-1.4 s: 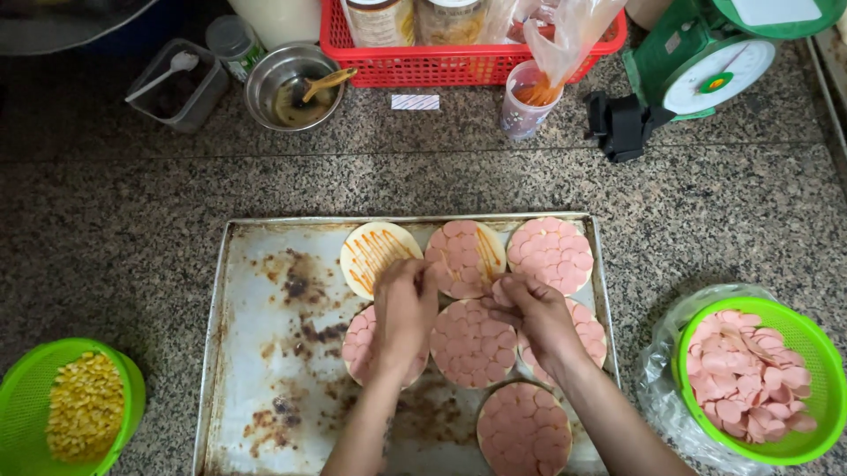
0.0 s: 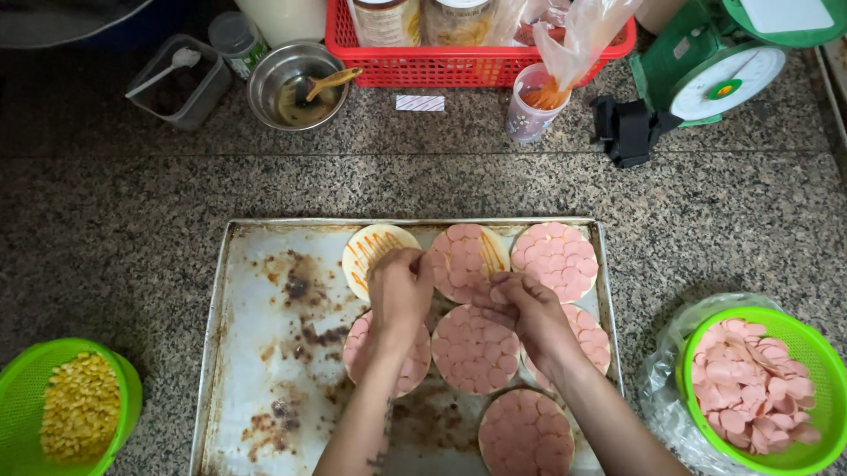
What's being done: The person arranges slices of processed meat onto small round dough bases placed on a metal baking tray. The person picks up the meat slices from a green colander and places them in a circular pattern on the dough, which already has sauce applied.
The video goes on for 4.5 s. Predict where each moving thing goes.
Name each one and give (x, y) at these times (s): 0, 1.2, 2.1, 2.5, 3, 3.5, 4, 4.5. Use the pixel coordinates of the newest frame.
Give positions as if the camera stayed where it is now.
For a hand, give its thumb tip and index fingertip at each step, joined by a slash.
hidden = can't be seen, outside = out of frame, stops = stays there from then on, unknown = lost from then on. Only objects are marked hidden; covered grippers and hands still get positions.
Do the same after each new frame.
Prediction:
small stack of pink meat slices: (500, 294) (501, 285) (500, 288) (510, 285) (523, 278) (529, 274) (526, 276) (518, 280)
left hand: (427, 257)/(426, 261) (428, 268)/(426, 274) (496, 285)/(494, 272) (510, 284)/(504, 280) (475, 254)/(472, 250) (482, 239)/(474, 240) (528, 268)/(521, 263) (517, 281)/(511, 282)
right hand: (498, 285)/(492, 277) (497, 292)/(492, 283) (506, 288)/(495, 278) (509, 294)/(504, 279) (529, 282)/(523, 274) (540, 275)/(529, 271) (528, 273)/(521, 273) (521, 278)/(515, 286)

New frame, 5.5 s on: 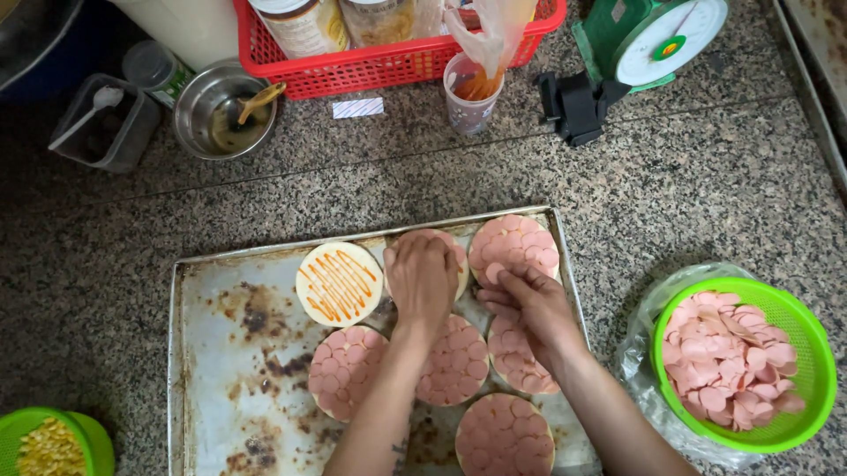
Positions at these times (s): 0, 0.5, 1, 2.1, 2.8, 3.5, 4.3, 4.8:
small stack of pink meat slices: (496, 274) (478, 282) hidden hidden hidden hidden hidden hidden
few pink meat slices: hidden hidden hidden hidden hidden (765, 335) (565, 341) (519, 311)
left hand: (454, 254)/(444, 262) (472, 279)/(462, 276) (470, 273)/(459, 279) (466, 280)/(453, 290) (594, 388)/(583, 392) (633, 420)/(618, 417) (529, 365)/(519, 358) (451, 294)/(450, 296)
right hand: (500, 271)/(494, 269) (484, 282)/(481, 277) (500, 278)/(491, 272) (514, 284)/(501, 284) (730, 363)/(723, 318) (778, 333)/(768, 329) (557, 335)/(559, 346) (519, 305)/(513, 316)

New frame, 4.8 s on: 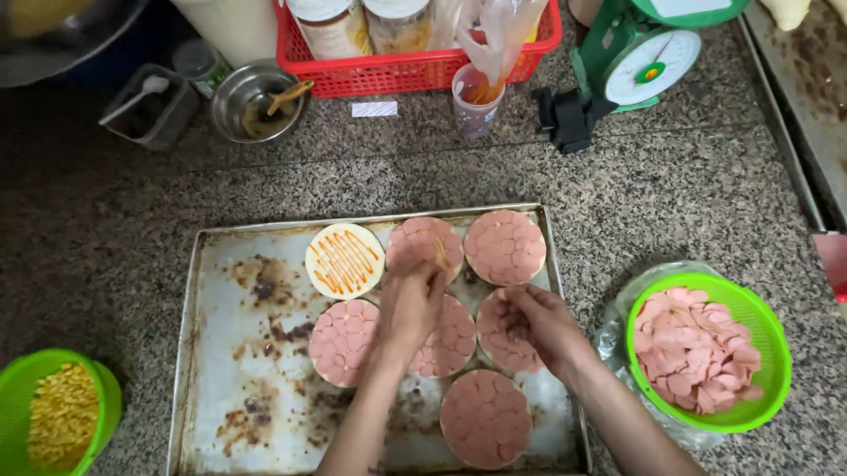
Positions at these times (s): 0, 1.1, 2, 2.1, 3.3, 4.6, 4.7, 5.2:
few pink meat slices: (506, 297) (479, 300) (484, 296) (482, 294) (486, 278) hidden hidden hidden
left hand: (444, 275)/(443, 278) (460, 292)/(459, 292) (439, 275)/(431, 279) (442, 274)/(435, 278) (436, 242)/(429, 246) (439, 253)/(430, 258) (438, 252)/(430, 258) (420, 262)/(411, 270)
right hand: (506, 291)/(500, 302) (472, 287)/(472, 306) (482, 288)/(474, 295) (479, 289)/(470, 291) (487, 280)/(483, 270) (479, 279)/(473, 277) (479, 279)/(472, 279) (524, 279)/(515, 274)

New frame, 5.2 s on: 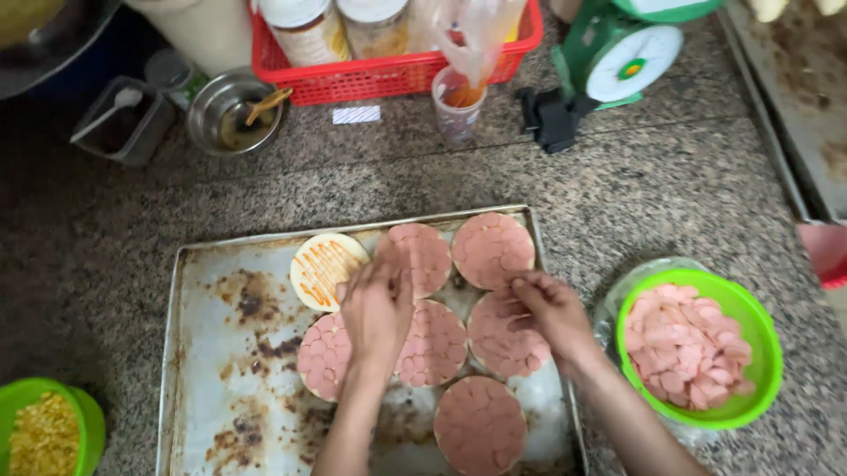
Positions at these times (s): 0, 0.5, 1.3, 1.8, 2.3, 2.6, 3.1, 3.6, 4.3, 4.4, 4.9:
round pink meat slice: hidden hidden hidden (714, 341) (678, 339) (661, 365) (541, 342) (438, 321) (426, 270) (426, 270) hidden
left hand: (408, 273)/(399, 281) (517, 324)/(505, 329) (548, 351)/(538, 345) (610, 372)/(608, 374) (677, 372)/(671, 358) (685, 374)/(681, 356) (513, 357)/(512, 354) (435, 321)/(435, 318) (427, 269)/(419, 278) (428, 270)/(418, 280) (394, 281)/(388, 286)
right hand: (514, 284)/(506, 279) (719, 368)/(722, 356) (706, 392)/(711, 389) (715, 344)/(706, 333) (687, 337)/(682, 322) (652, 348)/(643, 322) (623, 332)/(612, 318) (447, 317)/(444, 303) (436, 275)/(445, 268) (436, 274)/(448, 269) (459, 268)/(471, 267)

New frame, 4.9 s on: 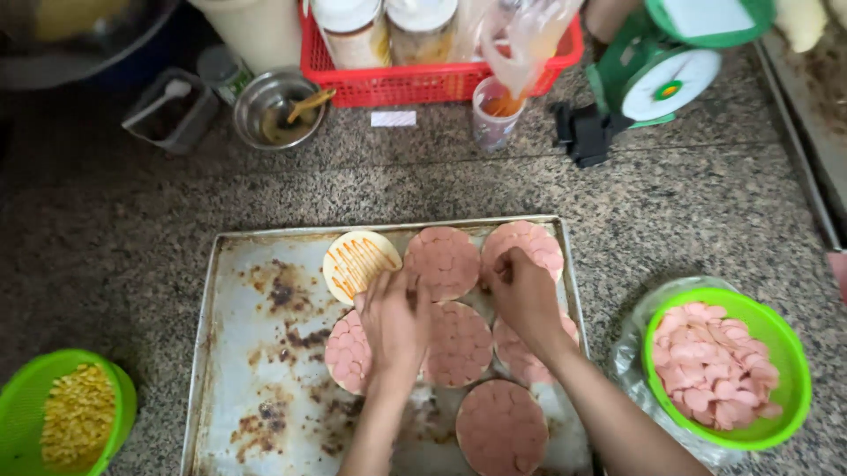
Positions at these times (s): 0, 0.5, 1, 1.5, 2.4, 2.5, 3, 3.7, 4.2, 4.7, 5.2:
handful of pink meat slices: hidden hidden hidden hidden (620, 371) (574, 365) (406, 348) (385, 280) (395, 279) (414, 264) (402, 269)
round pink meat slice: hidden hidden hidden hidden hidden hidden hidden hidden (344, 265) (355, 250) (365, 238)
left hand: (424, 281)/(418, 285) (615, 387)/(617, 369) (670, 425)/(674, 391) (684, 412)/(672, 386) (618, 384)/(609, 362) (574, 377)/(570, 364) (389, 341)/(392, 334) (364, 261)/(367, 264) (352, 258)/(350, 262) (366, 240)/(363, 242) (366, 241)/(355, 246)
right hand: (487, 273)/(498, 273) (745, 351)/(740, 347) (709, 398)/(689, 355) (714, 383)/(701, 355) (627, 361)/(598, 332) (580, 355)/(559, 330) (413, 334)/(406, 327) (388, 264)/(382, 267) (381, 272)/(382, 267) (403, 261)/(408, 254) (397, 259)/(399, 256)

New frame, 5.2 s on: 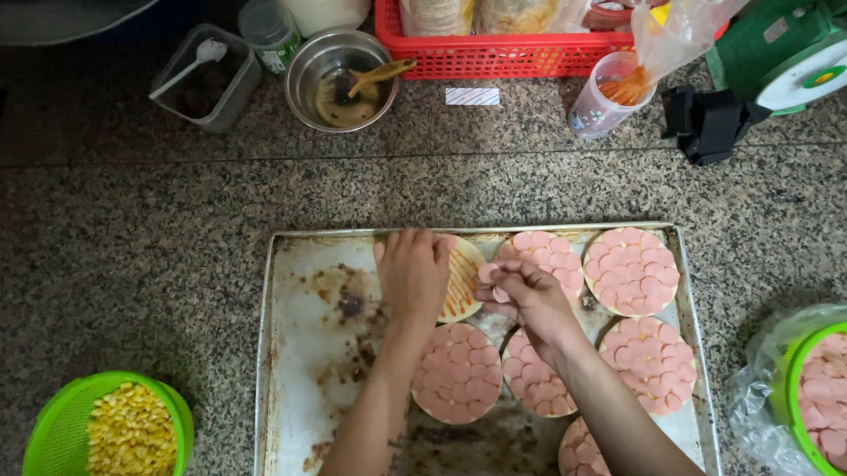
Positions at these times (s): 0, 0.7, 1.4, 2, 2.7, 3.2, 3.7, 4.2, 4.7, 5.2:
handful of pink meat slices: (495, 282) (497, 292) (498, 285) (491, 290) (493, 295) (502, 292) (489, 300) (485, 310) (497, 303) (482, 304)
round pink meat slice: hidden hidden hidden hidden (413, 283) (447, 274) stops
left hand: (447, 245)/(434, 250) (436, 263)/(431, 268) (445, 259)/(437, 265) (486, 300)/(478, 285) (418, 273)/(419, 285) (445, 277)/(437, 285) (449, 279)/(438, 287) (441, 299)/(437, 304) (446, 294)/(438, 304) (451, 291)/(440, 297)
right hand: (491, 272)/(488, 266) (499, 272)/(485, 271) (492, 278)/(491, 268) (486, 278)/(482, 274) (494, 285)/(493, 280) (500, 288)/(499, 281) (485, 292)/(483, 285) (481, 306)/(473, 294) (495, 299)/(490, 289) (488, 301)/(482, 295)

